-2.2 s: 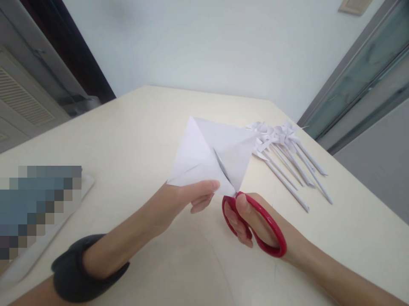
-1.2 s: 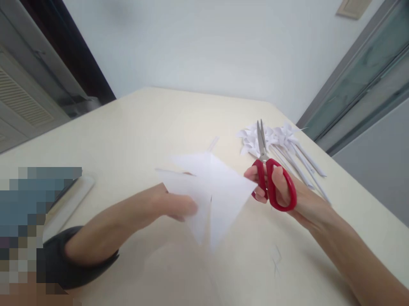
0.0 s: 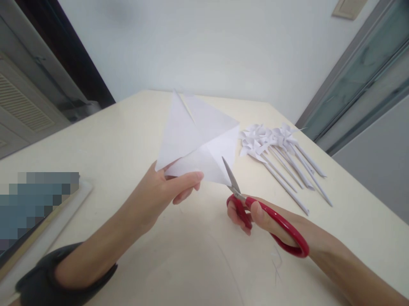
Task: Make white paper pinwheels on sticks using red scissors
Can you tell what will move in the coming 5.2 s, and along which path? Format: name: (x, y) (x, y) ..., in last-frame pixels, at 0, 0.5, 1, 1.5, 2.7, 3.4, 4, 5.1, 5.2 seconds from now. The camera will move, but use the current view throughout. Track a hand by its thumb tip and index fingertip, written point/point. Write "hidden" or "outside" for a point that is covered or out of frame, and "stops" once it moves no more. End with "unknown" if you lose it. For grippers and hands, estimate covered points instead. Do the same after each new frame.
white paper square: (199, 143) (198, 145) (206, 149) (214, 162) (228, 172) (210, 173) (207, 171) (194, 136) (192, 139)
red-handled scissors: (248, 204) (247, 203) (243, 203) (245, 201) (280, 165) (260, 172) (226, 162) (226, 201) (226, 201)
left hand: (202, 174)/(184, 194) (202, 174)/(189, 192) (209, 180)/(183, 200) (216, 190)/(200, 206) (203, 223)/(204, 207) (218, 190)/(211, 207) (217, 186)/(210, 201) (201, 167)/(195, 202) (202, 166)/(198, 201)
right hand: (242, 209)/(262, 224) (243, 209)/(260, 224) (235, 202)/(246, 228) (234, 198)/(250, 227) (252, 178)/(264, 180) (246, 180)/(254, 182) (223, 176)/(224, 166) (216, 204)/(225, 221) (215, 204)/(227, 221)

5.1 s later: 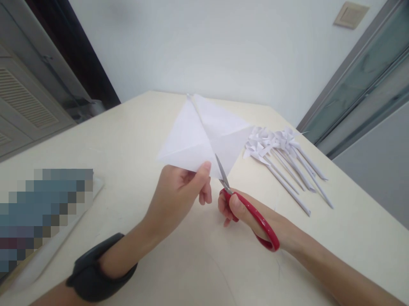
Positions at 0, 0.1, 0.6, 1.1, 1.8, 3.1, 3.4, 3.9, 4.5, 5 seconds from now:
white paper square: (206, 138) (204, 140) (206, 138) (203, 138) (212, 156) (213, 173) (224, 179) (237, 202) (236, 220) (232, 209)
red-handled scissors: (233, 199) (234, 199) (235, 202) (232, 200) (236, 200) (244, 192) (256, 198) stops
left hand: (211, 167)/(206, 198) (212, 166)/(209, 198) (213, 165)/(215, 195) (210, 165)/(213, 194) (221, 176)/(220, 209) (215, 175)/(216, 169) (220, 183)/(222, 177) (236, 195)/(236, 196) (230, 188)/(233, 188) (225, 179)/(232, 185)
right hand: (225, 201)/(233, 218) (226, 201)/(235, 218) (230, 197)/(228, 226) (227, 195)/(233, 227) (227, 191)/(227, 219) (253, 189)/(245, 185) (254, 174)/(249, 167) (251, 168)/(247, 171) (238, 185)/(238, 189) (247, 189)/(227, 182)

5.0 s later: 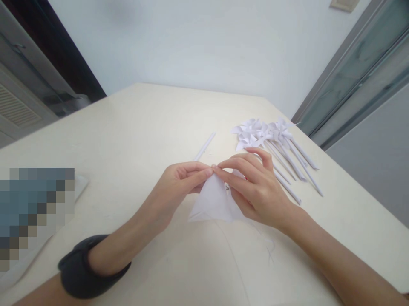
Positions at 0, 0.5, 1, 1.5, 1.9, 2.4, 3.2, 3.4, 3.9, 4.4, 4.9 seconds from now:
white paper square: (220, 202) (224, 223) (222, 250) (221, 253) (223, 234) (220, 219) (212, 197) (215, 197) (225, 220) (218, 218) (212, 230)
left hand: (214, 172)/(221, 178) (225, 183)/(226, 193) (232, 195)/(230, 205) (232, 198)/(232, 208) (227, 186)/(226, 195) (222, 182)/(219, 190) (208, 169)/(201, 173) (197, 148)/(207, 168) (220, 191)/(222, 191) (222, 183)/(225, 189) (221, 195)/(219, 196)
right hand: (237, 182)/(215, 175) (228, 185)/(225, 184) (233, 196)/(232, 202) (232, 201)/(232, 206) (230, 187)/(229, 184) (231, 177)/(232, 180) (235, 190)/(241, 198) (241, 183)/(239, 190) (228, 188)/(229, 190) (236, 182)/(225, 186) (231, 192)/(225, 198)

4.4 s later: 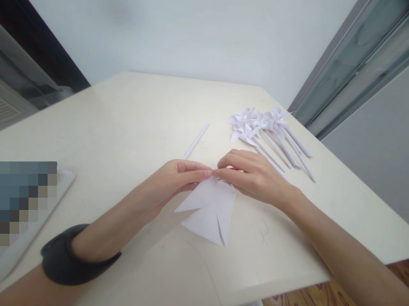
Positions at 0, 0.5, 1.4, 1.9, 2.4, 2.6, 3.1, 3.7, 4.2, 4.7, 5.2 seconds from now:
white paper square: (211, 207) (205, 218) (202, 209) (206, 218) (204, 209) (202, 214) (196, 179) (220, 191) (221, 199) (223, 201) (223, 202)
left hand: (215, 172)/(219, 178) (213, 184)/(213, 185) (216, 179)/(214, 183) (219, 175)/(217, 180) (223, 176)/(222, 182) (221, 185)/(218, 187) (198, 151)/(192, 155) (220, 175)/(220, 176) (216, 169)/(215, 176) (217, 170)/(217, 177) (218, 174)/(218, 179)
right hand: (229, 170)/(218, 176) (223, 181)/(217, 187) (225, 177)/(221, 182) (222, 175)/(222, 180) (221, 174)/(225, 179) (219, 180)/(223, 183) (229, 173)/(230, 176) (226, 168)/(227, 170) (220, 167)/(215, 170) (219, 168)/(220, 173) (222, 169)/(221, 173)

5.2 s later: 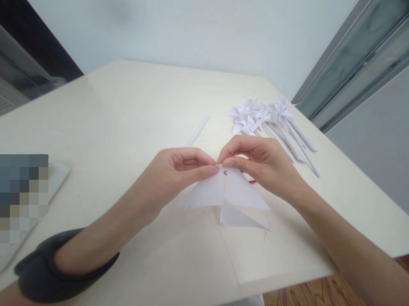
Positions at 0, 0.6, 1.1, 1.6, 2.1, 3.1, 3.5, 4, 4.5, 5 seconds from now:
white paper square: (226, 197) (221, 218) (221, 223) (213, 201) (208, 175) (208, 206) (201, 193) (209, 206) (209, 228) (220, 226)
left hand: (220, 168)/(220, 173) (221, 167)/(223, 173) (221, 168)/(222, 175) (215, 159)/(212, 167) (190, 127)/(213, 156) (216, 164)/(214, 177) (213, 162)/(207, 174) (217, 170)/(214, 183) (220, 172)/(216, 182) (220, 173)/(225, 182)
right hand: (224, 162)/(224, 167) (230, 167)/(226, 173) (228, 164)/(228, 171) (227, 160)/(225, 158) (235, 159)/(234, 164) (227, 163)/(220, 170) (228, 164)/(216, 165) (222, 164)/(222, 172) (224, 172)/(222, 174) (225, 167)/(222, 171)

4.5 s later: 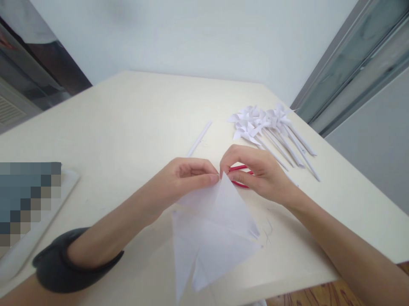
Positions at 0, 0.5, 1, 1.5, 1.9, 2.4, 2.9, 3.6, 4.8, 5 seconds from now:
white paper square: (212, 231) (223, 229) (223, 243) (218, 226) (210, 214) (194, 188) (190, 181) (195, 186) (215, 186) (214, 187)
red-handled scissors: (238, 174) (238, 174) (238, 174) (238, 174) (238, 174) (231, 168) (227, 162) (235, 150) (253, 137) (250, 139)
left hand: (222, 177)/(218, 187) (222, 178)/(227, 187) (226, 184)/(227, 195) (218, 181)/(222, 193) (218, 178)/(220, 184) (204, 157)/(205, 158) (200, 151)/(201, 153) (200, 150)/(199, 155) (215, 169)/(216, 157) (214, 171)/(216, 158)
right hand: (225, 177)/(224, 179) (226, 173)/(224, 176) (228, 177)/(228, 183) (225, 178)/(229, 182) (225, 171)/(223, 177) (239, 172)/(239, 167) (219, 188)/(227, 168) (224, 159)/(235, 162) (233, 151)/(241, 160) (233, 161)/(242, 157)

